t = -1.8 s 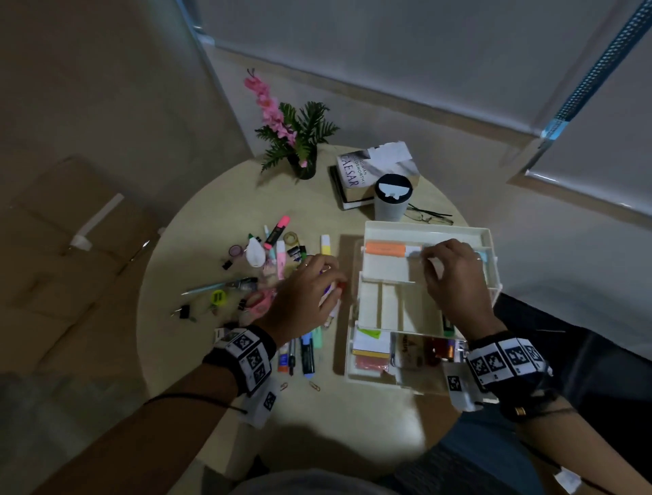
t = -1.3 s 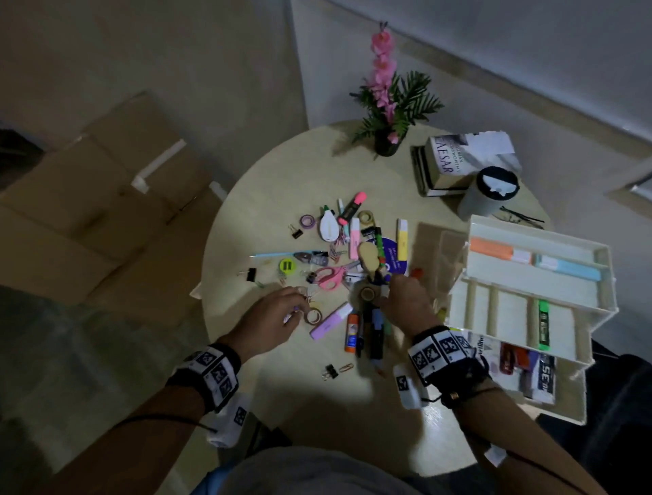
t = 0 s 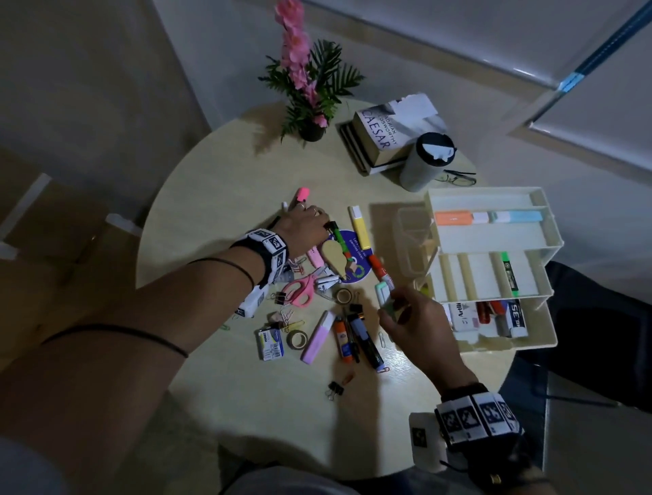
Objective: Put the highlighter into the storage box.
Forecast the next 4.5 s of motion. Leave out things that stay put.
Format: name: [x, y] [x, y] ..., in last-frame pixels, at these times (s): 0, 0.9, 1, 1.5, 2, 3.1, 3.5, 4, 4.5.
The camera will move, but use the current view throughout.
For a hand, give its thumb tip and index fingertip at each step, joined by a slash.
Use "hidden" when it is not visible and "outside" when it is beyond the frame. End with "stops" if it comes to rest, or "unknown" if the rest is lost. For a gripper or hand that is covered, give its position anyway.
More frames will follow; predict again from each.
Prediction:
pastel pink highlighter: [314, 254] [429, 219] [462, 216] [477, 232] [473, 230] [465, 231] stops
pastel green highlighter: [385, 296] [495, 244] [508, 239] [513, 230] [511, 229] [518, 228] stops
pastel yellow highlighter: [360, 228] [360, 228] [360, 228] [360, 228] [360, 228] [356, 220] [357, 225] [362, 243] [394, 260]
left hand: [309, 244]/[315, 239] [429, 220]/[421, 216] [453, 223]/[446, 223] [473, 235]/[475, 232] [473, 230]/[470, 220] [271, 329]/[279, 326] [254, 312]/[261, 308] [291, 229]/[294, 226] [313, 219]/[302, 217]
right hand: [382, 312]/[388, 301] [501, 262]/[505, 245] [512, 254]/[515, 237] [521, 236]/[514, 234] [522, 232]/[515, 225] [359, 236]/[367, 226] [358, 243]/[368, 244] [361, 263]/[375, 256] [392, 279]/[407, 276]

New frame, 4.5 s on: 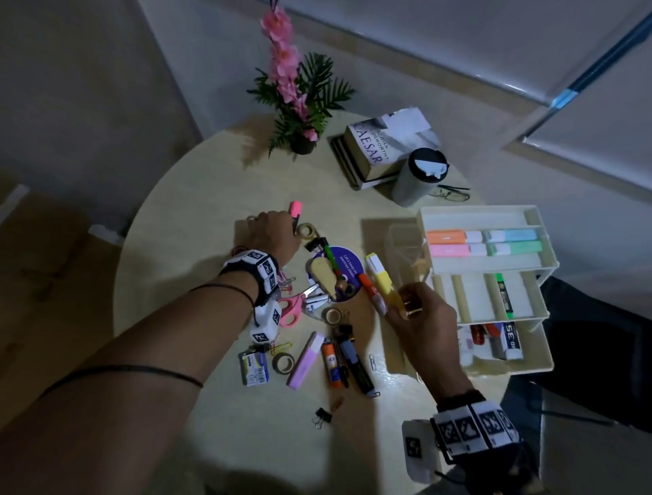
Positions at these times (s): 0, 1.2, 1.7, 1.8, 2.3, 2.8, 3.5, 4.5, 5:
pastel yellow highlighter: [384, 281] [496, 263] [520, 262] stops
black highlighter with pink cap: [294, 216] [429, 280] [476, 289] [481, 290] [521, 295] [518, 294] stops
black highlighter with blue cap: [357, 366] [357, 366] [357, 366] [357, 366] [357, 366] [357, 366] [357, 366] [351, 363] [373, 360]
left hand: [302, 236]/[290, 233] [430, 307]/[435, 299] [486, 304]/[483, 290] [493, 306]/[489, 292] [544, 322]/[540, 312] [524, 341]/[529, 327] [389, 358]/[393, 351] [309, 380]/[304, 369] [310, 372]/[302, 364]
right hand: [382, 302]/[398, 299] [534, 277]/[528, 267] [514, 288]/[500, 264] [520, 288]/[508, 265] [543, 301]/[528, 320] [529, 301]/[535, 309] [515, 302]/[526, 289] [347, 381]/[361, 373] [372, 384]/[383, 385]

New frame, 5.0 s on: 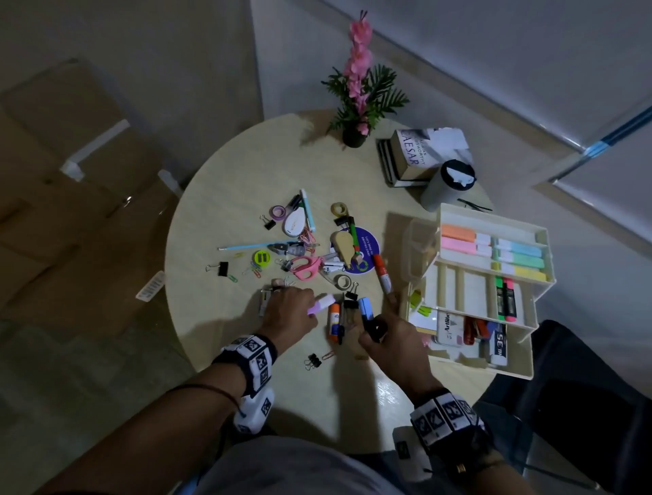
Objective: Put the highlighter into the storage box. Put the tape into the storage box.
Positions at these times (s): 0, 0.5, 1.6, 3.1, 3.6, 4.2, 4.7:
pastel purple highlighter: [320, 305] [420, 260] [499, 263] [468, 259] stops
black highlighter with blue cap: [370, 317] [451, 311] [540, 311] [522, 303] stops
pale yellow correction tape: [343, 246] [343, 246] [343, 246] [343, 246] [342, 244] [346, 245] [352, 296]
left hand: [314, 318]/[309, 309] [400, 273]/[401, 263] [492, 258]/[475, 262] [328, 299]/[331, 294] [269, 299]/[276, 297] [301, 227]/[294, 218] [311, 229]/[296, 221]
right hand: [364, 335]/[373, 338] [440, 327]/[439, 323] [534, 318]/[532, 317] [404, 318]/[402, 318] [353, 254]/[353, 249] [333, 247]/[352, 234] [337, 298]/[351, 282]

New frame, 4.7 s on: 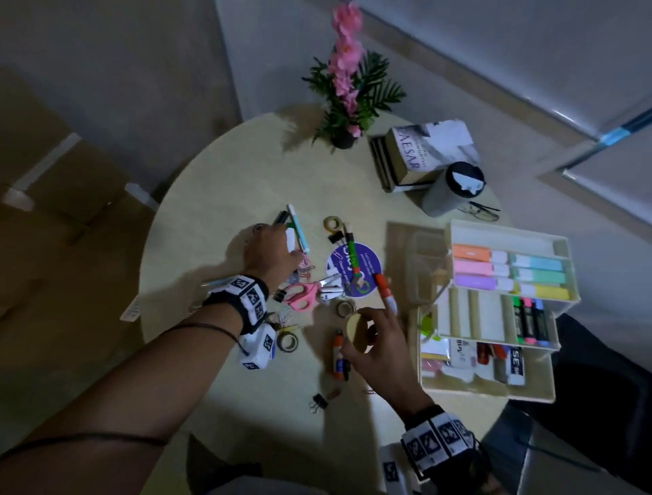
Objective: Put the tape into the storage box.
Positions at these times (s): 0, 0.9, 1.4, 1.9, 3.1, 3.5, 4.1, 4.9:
white and green correction tape: [289, 240] [432, 348] [465, 368] [462, 360] [467, 353] stops
pale yellow correction tape: [357, 332] [492, 379] [552, 402] [544, 390] [486, 352] [481, 350] stops
left hand: [303, 254]/[286, 246] [437, 355]/[428, 348] [468, 374]/[469, 364] [468, 364]/[469, 357] [479, 375]/[466, 363] [479, 375]/[464, 360] [440, 388]/[444, 381] [246, 368]/[249, 359]
right hand: [340, 340]/[355, 318] [517, 379]/[512, 371] [573, 400]/[568, 404] [571, 403]/[566, 393] [488, 352]/[491, 361] [495, 353]/[491, 354] [454, 374]/[453, 374] [332, 361]/[339, 356]

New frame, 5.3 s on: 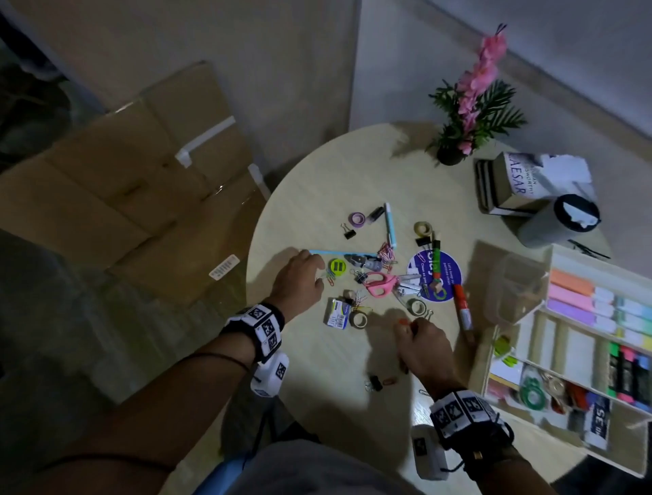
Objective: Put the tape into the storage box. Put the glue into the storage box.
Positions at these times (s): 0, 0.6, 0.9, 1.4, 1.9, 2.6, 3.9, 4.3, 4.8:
orange glue stick: [403, 339] [445, 354] [462, 385] [504, 386] [488, 397] hidden [499, 402] stops
small black rectangular case: [376, 213] [382, 212] [382, 223] [429, 311] [489, 372] [515, 396] [498, 388] stops
black and clear pen: [410, 348] [410, 348] [410, 348] [410, 348] [410, 348] [410, 348] [404, 344] [405, 299] [401, 280]
left hand: [318, 283]/[321, 272] [381, 219]/[376, 213] [383, 229]/[378, 226] [428, 323]/[435, 314] [500, 387]/[505, 380] [530, 400]/[525, 398] [394, 353]/[392, 340] [407, 305]/[406, 315] [397, 285]/[403, 286]
right hand: [400, 324]/[406, 344] [441, 350]/[436, 364] [461, 382]/[454, 390] [509, 390]/[502, 388] [506, 394]/[493, 392] [549, 411]/[540, 407] [404, 345]/[410, 361] [461, 294]/[458, 294] [456, 313]/[456, 307]

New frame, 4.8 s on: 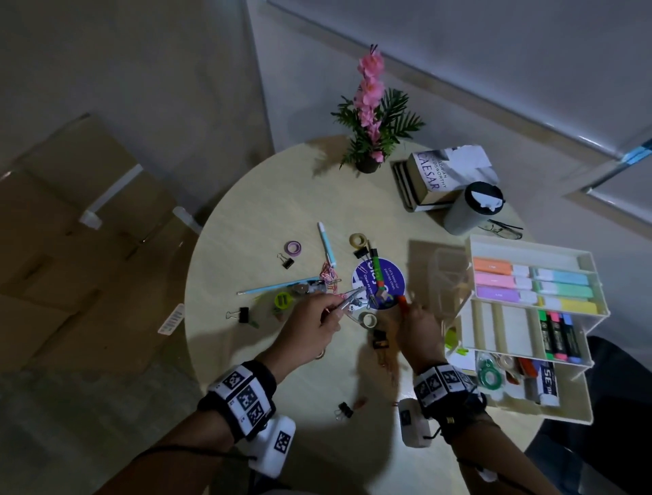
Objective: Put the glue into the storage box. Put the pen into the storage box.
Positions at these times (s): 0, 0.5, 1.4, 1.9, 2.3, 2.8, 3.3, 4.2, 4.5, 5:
black and clear pen: [343, 302] [466, 241] [515, 244] [503, 244] stops
white marker with red cap: [404, 305] [510, 288] [552, 258] [531, 259] [545, 257] stops
green patterned pen: [377, 268] [377, 268] [377, 268] [377, 268] [377, 268] [376, 262] [387, 265] [370, 274] [391, 287] [574, 270]
light blue pen with white cap: [326, 245] [326, 245] [326, 245] [326, 245] [326, 245] [326, 245] [326, 240] [275, 283] [276, 274] [465, 227]
thin blue pencil: [269, 287] [269, 287] [269, 287] [269, 287] [269, 287] [269, 287] [269, 287] [292, 282] [290, 273] [492, 233]
left hand: [340, 309]/[346, 308] [462, 247]/[466, 241] [502, 248]/[505, 237] [457, 250]/[460, 239] [343, 267]/[352, 262] [304, 276]/[305, 274] [337, 242]/[321, 248] [272, 288]/[267, 282] [272, 282]/[264, 279] [463, 239]/[455, 233]
right hand: [405, 316]/[405, 310] [528, 309]/[520, 283] [579, 263]/[569, 250] [560, 264]/[546, 258] [500, 265]/[492, 258] [381, 267]/[390, 275] [382, 277]/[388, 286] [375, 294]/[371, 297] [399, 308]/[395, 309] [584, 298]/[580, 293]

